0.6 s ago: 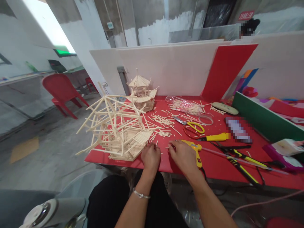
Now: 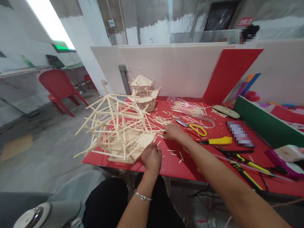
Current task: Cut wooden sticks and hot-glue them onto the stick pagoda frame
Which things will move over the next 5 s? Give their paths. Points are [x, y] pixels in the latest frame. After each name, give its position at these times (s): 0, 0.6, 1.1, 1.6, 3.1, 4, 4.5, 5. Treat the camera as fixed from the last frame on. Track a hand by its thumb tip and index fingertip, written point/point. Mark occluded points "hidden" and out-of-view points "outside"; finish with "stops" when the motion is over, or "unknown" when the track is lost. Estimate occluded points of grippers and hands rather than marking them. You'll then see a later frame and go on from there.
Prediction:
thin wooden stick: hidden [168, 126] [174, 162] [151, 168] [144, 153] stops
left hand: [155, 146]/[156, 146] [154, 145]/[157, 149] [166, 154]/[172, 165] [152, 166]/[154, 164] [142, 150]/[141, 155] stops
right hand: [164, 135]/[165, 130] [168, 128]/[169, 129] [182, 155]/[176, 155] [161, 187]/[158, 184] [152, 160]/[152, 160] [148, 155]/[148, 155] stops

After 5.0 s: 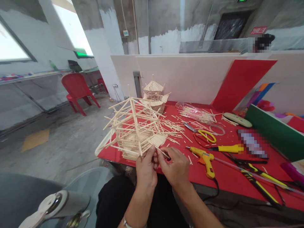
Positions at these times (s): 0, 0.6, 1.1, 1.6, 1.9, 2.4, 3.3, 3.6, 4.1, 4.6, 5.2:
yellow and black pliers: [255, 174] [255, 174] [255, 174] [255, 174] [255, 174] [255, 174] [252, 171] [255, 171] [241, 162] [282, 196] [208, 189]
thin wooden stick: [159, 150] [158, 150] [158, 150] [182, 175] [184, 180] [191, 175] [191, 146] [212, 156] [235, 169] [216, 161] [185, 153]
left hand: [156, 146]/[155, 152] [156, 146]/[155, 152] [158, 161]/[157, 159] [173, 181]/[178, 169] [181, 182]/[184, 183] [186, 176]/[188, 181] [191, 151]/[185, 150] [211, 161]/[205, 160] [234, 174]/[229, 174] [218, 165]/[212, 166] [187, 155]/[183, 155]
right hand: [161, 152]/[161, 152] [161, 152]/[160, 150] [161, 152]/[159, 151] [181, 176]/[180, 179] [186, 182]/[184, 183] [195, 181]/[191, 176] [259, 160]/[252, 157] [267, 183]/[263, 176] [238, 166]/[251, 166] [291, 194]/[282, 199] [222, 221]/[199, 181]

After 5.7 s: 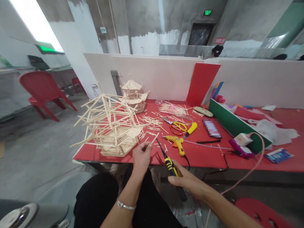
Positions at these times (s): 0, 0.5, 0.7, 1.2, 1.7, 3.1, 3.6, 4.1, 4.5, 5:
yellow and black pliers: [170, 166] [165, 166] [165, 165] [165, 161] [165, 160] [167, 166] [162, 154] [156, 149] [148, 144] [148, 144]
thin wooden stick: [154, 139] [157, 146] [158, 146] [158, 145] [157, 145] [151, 148] [148, 148] [143, 146] [141, 145] [133, 143]
left hand: [152, 143]/[152, 144] [155, 148]/[157, 149] [154, 148]/[157, 151] [154, 148]/[156, 155] [155, 148]/[152, 156] [150, 148]/[152, 152] [149, 146]/[149, 148] [144, 145]/[145, 147] [143, 145]/[142, 145] [134, 143]/[134, 146]
right hand: [171, 179]/[165, 160] [164, 181]/[160, 161] [168, 180]/[162, 164] [166, 177]/[162, 161] [167, 176]/[163, 161] [172, 181]/[163, 173] [166, 166]/[163, 162] [158, 162]/[163, 147] [151, 152]/[151, 146] [138, 147]/[136, 148]

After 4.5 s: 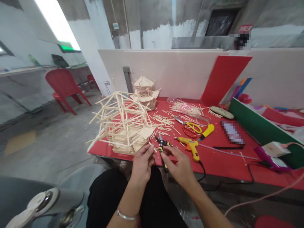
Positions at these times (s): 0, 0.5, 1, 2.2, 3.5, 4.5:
yellow hot glue gun: [190, 145] [190, 145] [190, 145] [191, 144] [157, 128] [158, 129]
thin wooden stick: [152, 146] [145, 144] [142, 140] stops
left hand: [155, 147]/[153, 146] [147, 144]/[146, 147] [142, 138]/[140, 142] [143, 135]/[143, 141] [143, 141]/[143, 141] [144, 140]/[143, 140]
right hand: [163, 155]/[163, 147] [150, 149]/[148, 149] [145, 143]/[144, 143] [194, 150]/[194, 148] [158, 136]/[163, 129] [162, 137]/[166, 130]

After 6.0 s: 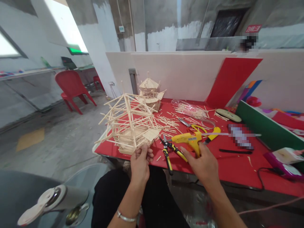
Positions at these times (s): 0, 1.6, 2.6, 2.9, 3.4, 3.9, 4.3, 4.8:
yellow hot glue gun: [190, 139] [208, 152] stops
thin wooden stick: hidden [177, 126] [152, 145] [151, 145] [153, 146] [152, 144] stops
left hand: [149, 145]/[149, 148] [158, 145]/[161, 143] [150, 144]/[149, 149] [150, 143]/[148, 148] [150, 141]/[148, 148] stops
right hand: [184, 149]/[195, 144] [176, 122]/[178, 125] [159, 153]/[156, 151] [157, 151]/[155, 150] [155, 149]/[154, 149] [154, 145]/[155, 148] [153, 145]/[155, 149] [154, 146]/[154, 145]

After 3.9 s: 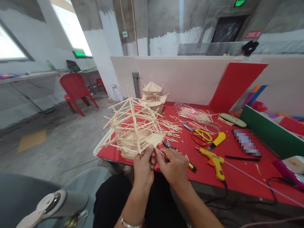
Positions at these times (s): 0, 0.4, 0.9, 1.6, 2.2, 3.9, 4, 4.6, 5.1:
yellow and black pliers: [170, 147] [170, 147] [170, 147] [170, 147] [170, 147] [201, 155] [202, 153] [190, 182] [187, 178]
thin wooden stick: [157, 149] [157, 149] [156, 149] [156, 149] [155, 149] [168, 150] [168, 151] [178, 149] [180, 154]
left hand: [154, 145]/[152, 153] [154, 146]/[153, 153] [154, 146]/[153, 152] [153, 146]/[152, 152] [153, 166]/[155, 164] [167, 155]/[167, 156] [168, 155]/[167, 156] [174, 154]/[174, 156] [173, 158]/[175, 166]
right hand: [159, 151]/[160, 154] [158, 151]/[160, 154] [158, 151]/[158, 151] [158, 151]/[157, 150] [160, 155]/[158, 156] [210, 162]/[193, 158] [216, 163]/[193, 159] [199, 209]/[183, 174] [187, 210]/[180, 171]

